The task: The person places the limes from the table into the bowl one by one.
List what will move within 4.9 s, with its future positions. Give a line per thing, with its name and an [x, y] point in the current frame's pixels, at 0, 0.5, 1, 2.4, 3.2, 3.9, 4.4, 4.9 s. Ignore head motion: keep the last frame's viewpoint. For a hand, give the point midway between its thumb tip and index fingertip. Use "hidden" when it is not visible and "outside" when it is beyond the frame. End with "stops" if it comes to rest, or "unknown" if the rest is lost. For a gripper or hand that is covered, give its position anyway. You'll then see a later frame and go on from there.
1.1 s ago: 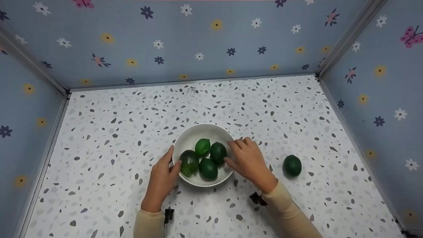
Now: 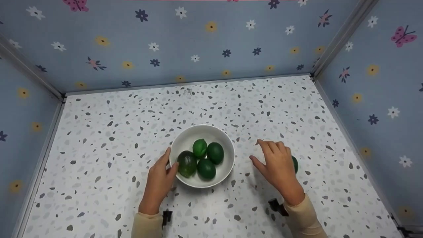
dark green lime: [293, 165] [293, 165] [293, 165] [289, 164] [279, 158] [255, 150] [239, 151] [223, 157]
right hand: [249, 146] [269, 149] [282, 155] [284, 170] [275, 161] [254, 150] [238, 151] [222, 156]

